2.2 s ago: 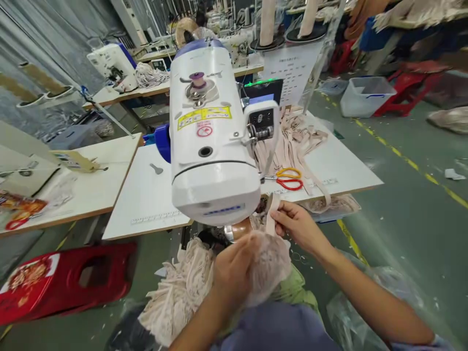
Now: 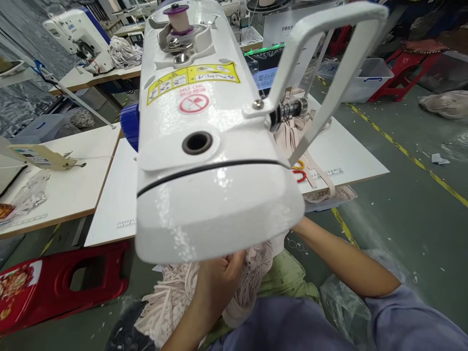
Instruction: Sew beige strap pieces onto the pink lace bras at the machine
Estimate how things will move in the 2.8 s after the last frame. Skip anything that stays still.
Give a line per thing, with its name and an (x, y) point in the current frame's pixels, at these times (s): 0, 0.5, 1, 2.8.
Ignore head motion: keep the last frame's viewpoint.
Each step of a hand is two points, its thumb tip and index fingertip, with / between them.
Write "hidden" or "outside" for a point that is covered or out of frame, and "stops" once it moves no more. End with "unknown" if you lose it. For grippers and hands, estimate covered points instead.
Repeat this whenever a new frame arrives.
pink lace bra: (252, 273) (249, 258) (250, 257) (246, 257)
left hand: (241, 244)/(248, 235) (227, 247)/(234, 241) (229, 243)/(237, 239) (220, 240)/(225, 236)

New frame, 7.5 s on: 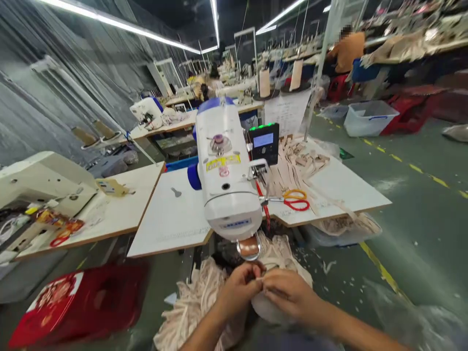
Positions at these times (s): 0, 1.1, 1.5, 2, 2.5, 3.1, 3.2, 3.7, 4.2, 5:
pink lace bra: (278, 268) (270, 284) (270, 286) (270, 292) (264, 276) (255, 276) (256, 274) (272, 275) (282, 271) (274, 265)
beige strap piece: (262, 281) (263, 267) (268, 271) (269, 271) hidden hidden hidden hidden hidden hidden
left hand: (268, 279)/(265, 284) (258, 279)/(261, 279) (259, 275)/(263, 281) (255, 272)/(257, 284) (237, 267)/(248, 257) (234, 263)/(248, 256) (232, 262)/(248, 256) (241, 264)/(250, 250) (243, 264)/(250, 251) (243, 261)/(249, 253)
right hand: (265, 302)/(264, 310) (263, 265)/(262, 272) (265, 275)/(266, 287) (262, 270)/(261, 275) (256, 250)/(266, 255) (258, 253)/(252, 252) (258, 256)/(252, 251) (261, 246)/(250, 237) (257, 240)/(245, 234) (262, 244)/(256, 232)

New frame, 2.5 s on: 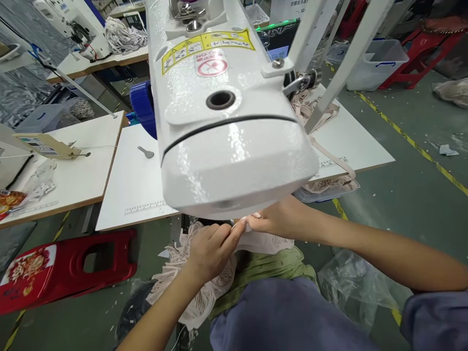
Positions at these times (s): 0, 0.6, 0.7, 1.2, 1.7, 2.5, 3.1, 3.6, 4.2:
pink lace bra: (262, 242) (250, 241) (251, 239) (269, 239) (280, 234) (271, 229) (264, 234) (233, 263) (260, 255)
beige strap piece: hidden hidden hidden hidden hidden hidden hidden (235, 225) (246, 244)
left hand: (230, 233)/(242, 222) (226, 229)/(242, 221) (224, 228)/(241, 221) (234, 230)/(245, 216) (236, 230)/(244, 216) (237, 227)/(244, 218) (241, 231)/(240, 230) (214, 244)/(211, 260) (226, 241)/(223, 249)
right hand: (252, 215)/(266, 221) (254, 218)/(246, 217) (254, 221)/(246, 215) (257, 210)/(244, 201) (252, 204)/(238, 199) (259, 208)/(251, 195) (264, 220)/(271, 231) (227, 235)/(229, 238) (236, 243)/(241, 244)

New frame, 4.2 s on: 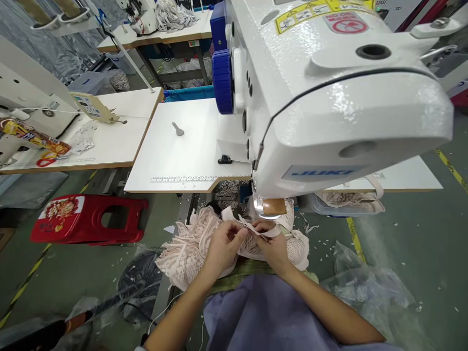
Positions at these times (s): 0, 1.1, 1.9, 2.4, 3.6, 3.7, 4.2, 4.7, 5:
pink lace bra: (274, 246) (287, 241) (279, 243) (272, 239) (267, 238) (269, 238) (291, 239) (297, 263) (296, 238)
beige strap piece: (262, 232) (262, 234) (261, 237) (256, 233) (252, 235) (258, 234) (264, 244) (298, 219) (283, 210)
red and yellow scissors: (362, 152) (362, 152) (331, 236) (291, 249) (287, 245) (294, 246) (333, 165) hidden hidden
left hand: (244, 224)/(239, 231) (257, 223)/(252, 238) (259, 216)/(259, 225) (255, 218)/(256, 226) (251, 217)/(251, 230) (248, 216)/(251, 226) (245, 220)/(252, 221) (288, 229)/(285, 248) (275, 220)/(273, 220)
right hand: (252, 230)/(255, 232) (300, 184)/(292, 176) (329, 237)/(324, 222) (288, 255)/(281, 240) (288, 247)/(276, 236) (295, 250)/(283, 239) (316, 173)/(309, 168) (298, 222)/(282, 226) (285, 199)/(289, 203)

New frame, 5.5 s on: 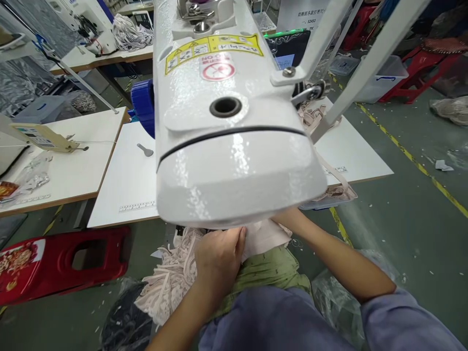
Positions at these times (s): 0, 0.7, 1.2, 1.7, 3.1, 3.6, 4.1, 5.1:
pink lace bra: (263, 237) (260, 235) (259, 230) (266, 227) (240, 242) (286, 246) (275, 272) (278, 270)
beige strap piece: (334, 173) (334, 173) (334, 173) (334, 173) (334, 173) (334, 173) hidden (265, 248)
left hand: (241, 227)/(240, 223) (237, 230)/(235, 225) (237, 231)/(235, 225) (244, 231)/(243, 228) (196, 236)/(195, 236) unknown
right hand: (246, 194)/(245, 195) (242, 194)/(241, 195) (241, 193)/(241, 194) (246, 191)/(248, 193) (269, 223)/(270, 212) (286, 231)/(292, 236) unknown

